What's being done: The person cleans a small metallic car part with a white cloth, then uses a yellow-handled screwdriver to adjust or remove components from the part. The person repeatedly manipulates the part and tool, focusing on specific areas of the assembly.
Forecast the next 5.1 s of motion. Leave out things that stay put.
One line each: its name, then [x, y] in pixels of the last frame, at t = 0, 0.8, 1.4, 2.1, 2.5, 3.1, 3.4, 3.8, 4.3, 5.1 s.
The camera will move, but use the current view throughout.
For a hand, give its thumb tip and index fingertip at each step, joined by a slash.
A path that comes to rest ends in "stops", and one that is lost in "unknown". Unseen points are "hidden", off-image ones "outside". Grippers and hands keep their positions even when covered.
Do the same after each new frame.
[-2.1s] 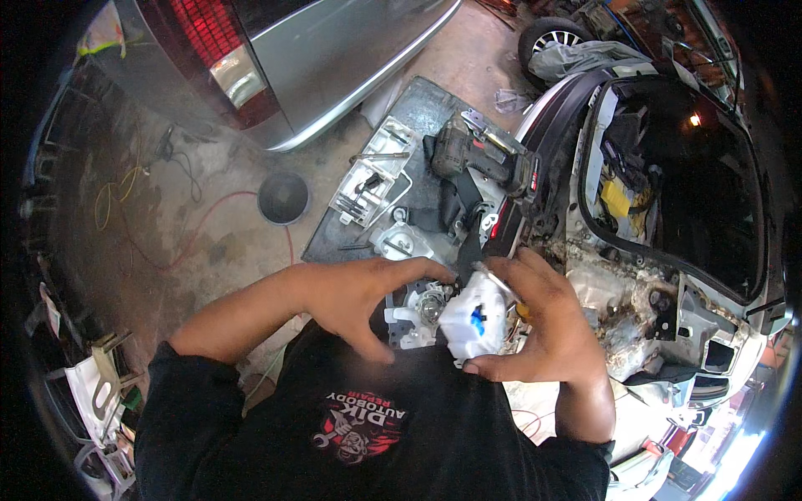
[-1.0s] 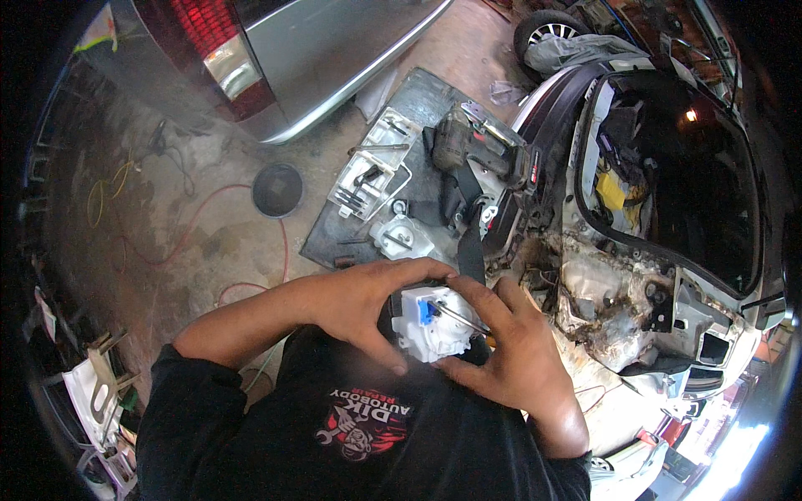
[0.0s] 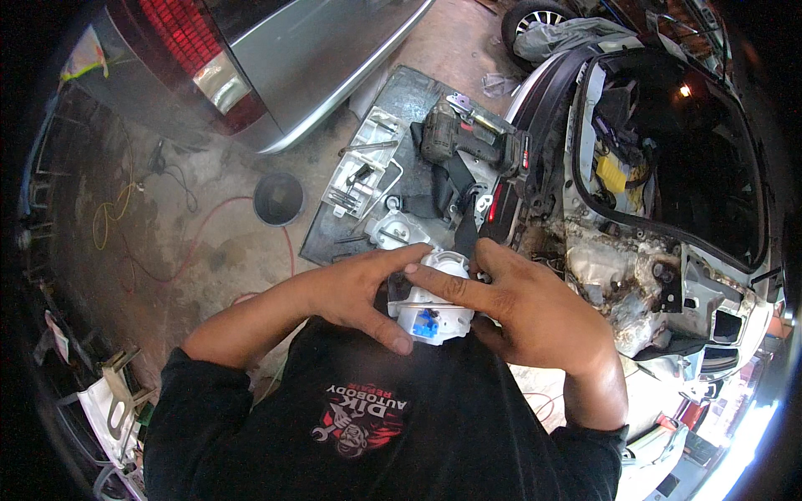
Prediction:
white plastic cover with blue insert: [439, 301] [464, 291] [451, 306] [443, 313] [508, 286] [529, 286] [527, 267] [434, 216] [415, 190] [417, 186]
seat belt retractor with black strap: [396, 296] [410, 293] [407, 301] [402, 300] [427, 302] [425, 303] [418, 314] [406, 337] [385, 341] [373, 340]
yellow-handled screwdriver: [454, 307] [482, 273] [471, 288] [455, 301] [541, 278] [555, 275] [550, 260] [443, 214] [418, 185] hidden
left hand: [393, 360]/[419, 248] [384, 345]/[439, 258] [389, 353]/[447, 260] [387, 355]/[446, 255] [396, 354]/[454, 271] [390, 352]/[442, 278] [383, 362]/[435, 284] [382, 370]/[425, 315] [363, 375]/[409, 318] [351, 370]/[396, 319]
right hand: [487, 334]/[425, 267] [486, 325]/[467, 235] [483, 333]/[451, 247] [473, 338]/[447, 253] [525, 322]/[518, 229] [535, 322]/[543, 236] [529, 304]/[545, 222] [440, 246]/[457, 185] [421, 215]/[437, 169] [398, 252]/[393, 240]

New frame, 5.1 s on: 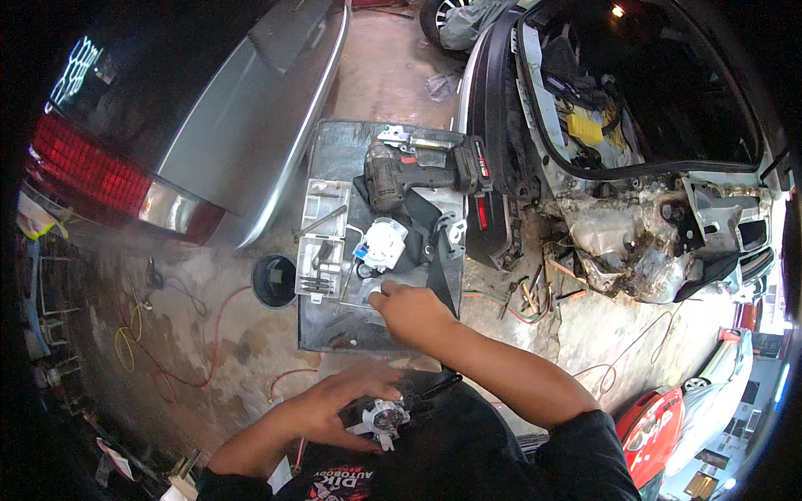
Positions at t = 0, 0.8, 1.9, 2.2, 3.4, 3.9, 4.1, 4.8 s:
seat belt retractor with black strap: [385, 418] [376, 411] [384, 381] [396, 371] [417, 350] [453, 349] [455, 348] [446, 335]
yellow-handled screwdriver: hidden [423, 131] [488, 180] [527, 264] [536, 299] stops
metal pretensioner bracket with cylinder: [406, 139] [407, 138] [450, 204] [501, 285] [511, 314] [515, 304] stops
left hand: [376, 448]/[398, 395] [372, 443]/[385, 385] [378, 428]/[391, 351] [390, 419]/[409, 343] [413, 385]/[428, 327] [442, 375]/[466, 329] [444, 373]/[465, 328] [431, 359]/[459, 309]
right hand: [390, 313]/[382, 303] [433, 148]/[436, 140] [484, 210]/[472, 228] [525, 295]/[502, 309] [533, 322]/[518, 344] [532, 319]/[513, 334] [536, 318]/[516, 333] [530, 314]/[519, 328]

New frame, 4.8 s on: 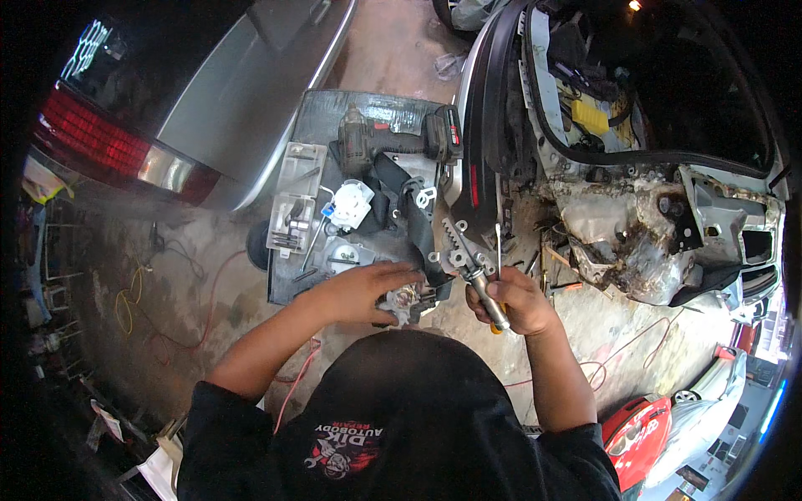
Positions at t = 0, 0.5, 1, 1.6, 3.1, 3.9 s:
seat belt retractor with black strap: [406, 301] [391, 297] [377, 300] [384, 301] [391, 284] [392, 280]
yellow-handled screwdriver: [499, 271] [472, 294] [425, 297] [439, 299] [436, 294] [446, 268]
metal pretensioner bracket with cylinder: [467, 267] [422, 278] [398, 295] [402, 297] stops
left hand: [389, 324]/[421, 276] [377, 324]/[392, 250] [384, 325]/[378, 280] [391, 325]/[388, 283] [381, 320]/[382, 283] [380, 323]/[382, 287]
right hand: [488, 287]/[477, 301] [456, 313]/[452, 297] [439, 298]/[429, 280] [451, 298]/[437, 281] [444, 292]/[437, 277] [454, 289]/[447, 269]

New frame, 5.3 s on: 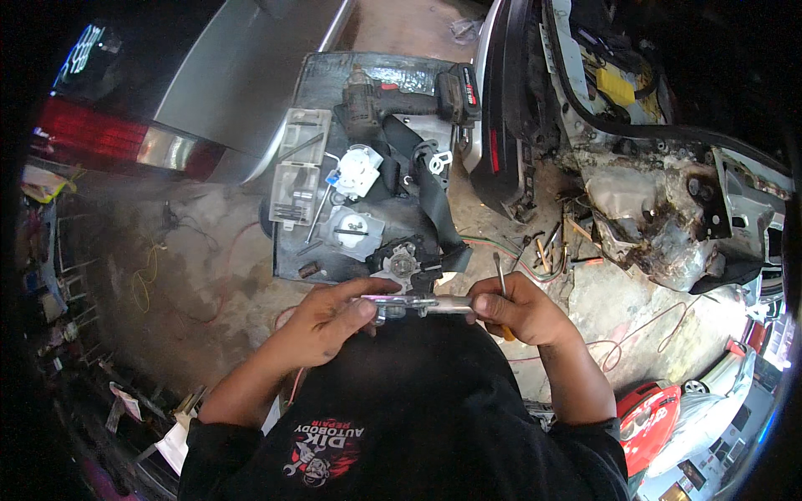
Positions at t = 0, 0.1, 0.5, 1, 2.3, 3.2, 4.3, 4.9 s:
yellow-handled screwdriver: [504, 291] [503, 293] [503, 303] [502, 311] [499, 336] [488, 335] [461, 358] [463, 373]
metal pretensioner bracket with cylinder: [415, 304] [414, 304] [408, 306] [410, 305] [412, 325] [405, 305] [320, 330] [338, 329]
left hand: [381, 313]/[389, 291] [380, 315]/[384, 294] [384, 327]/[378, 294] [385, 329]/[376, 301] [402, 350]/[365, 273] [411, 362]/[344, 227] [295, 370]/[315, 216] [352, 365]/[349, 286]
right hand: [471, 304]/[471, 322] [471, 301]/[476, 329] [476, 304]/[467, 324] [476, 312]/[470, 337] [487, 355]/[464, 362] [487, 331]/[439, 356] [459, 396]/[449, 337] [463, 405]/[450, 359]

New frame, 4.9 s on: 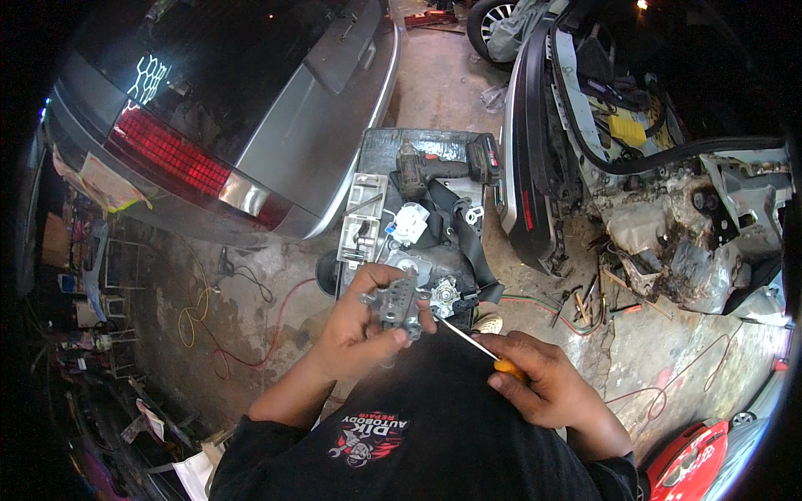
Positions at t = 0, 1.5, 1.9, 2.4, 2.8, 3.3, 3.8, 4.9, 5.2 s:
yellow-handled screwdriver: [489, 353] [487, 333] [486, 334] [498, 344] [497, 352] [490, 374] [494, 378] [525, 344] [510, 347]
metal pretensioner bracket with cylinder: [397, 308] [433, 293] [442, 300] [443, 328] [438, 336] [423, 365] [412, 358] [438, 326] [430, 311]
left hand: [404, 336]/[407, 279] [451, 318]/[427, 288] [452, 323]/[432, 289] [461, 350]/[439, 324] [450, 360]/[439, 333] [437, 371]/[432, 347] [430, 364]/[423, 340] [433, 364]/[456, 292] [438, 340]/[435, 264]
right hand: [490, 385]/[478, 340] [491, 351]/[484, 323] [494, 350]/[486, 325] [512, 362]/[505, 336] [504, 372]/[496, 354] [497, 393]/[487, 371] [505, 397]/[502, 365] [539, 364]/[529, 331] [517, 366]/[512, 339]

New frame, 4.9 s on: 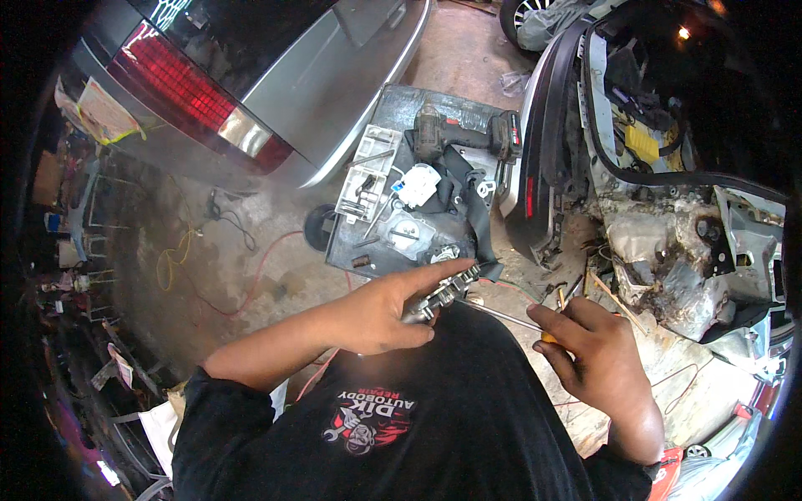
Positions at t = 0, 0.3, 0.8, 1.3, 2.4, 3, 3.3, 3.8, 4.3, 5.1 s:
yellow-handled screwdriver: [531, 327] [515, 328] [499, 328] [488, 327] [484, 301] [500, 308] [502, 315] [514, 313] [520, 317] [550, 234]
metal pretensioner bracket with cylinder: [442, 294] [436, 277] [449, 261] [455, 253] [473, 223] [462, 240] [463, 243] [472, 237] [482, 217] [508, 262]
left hand: [432, 335]/[467, 261] [440, 310]/[450, 227] [452, 296]/[450, 209] [489, 279]/[460, 233] [498, 252]/[483, 208] [461, 282]/[477, 221] [457, 291]/[473, 225] [463, 292]/[474, 202] [460, 268]/[464, 181] [479, 293]/[476, 220]
right hand: [543, 350]/[539, 314] [519, 349]/[518, 319] [498, 348]/[487, 336] [479, 346]/[474, 332] [473, 306]/[471, 323] [487, 324]/[494, 316] [492, 328]/[482, 335] [507, 332]/[496, 321] [517, 344]/[522, 308] [528, 240]/[516, 240]

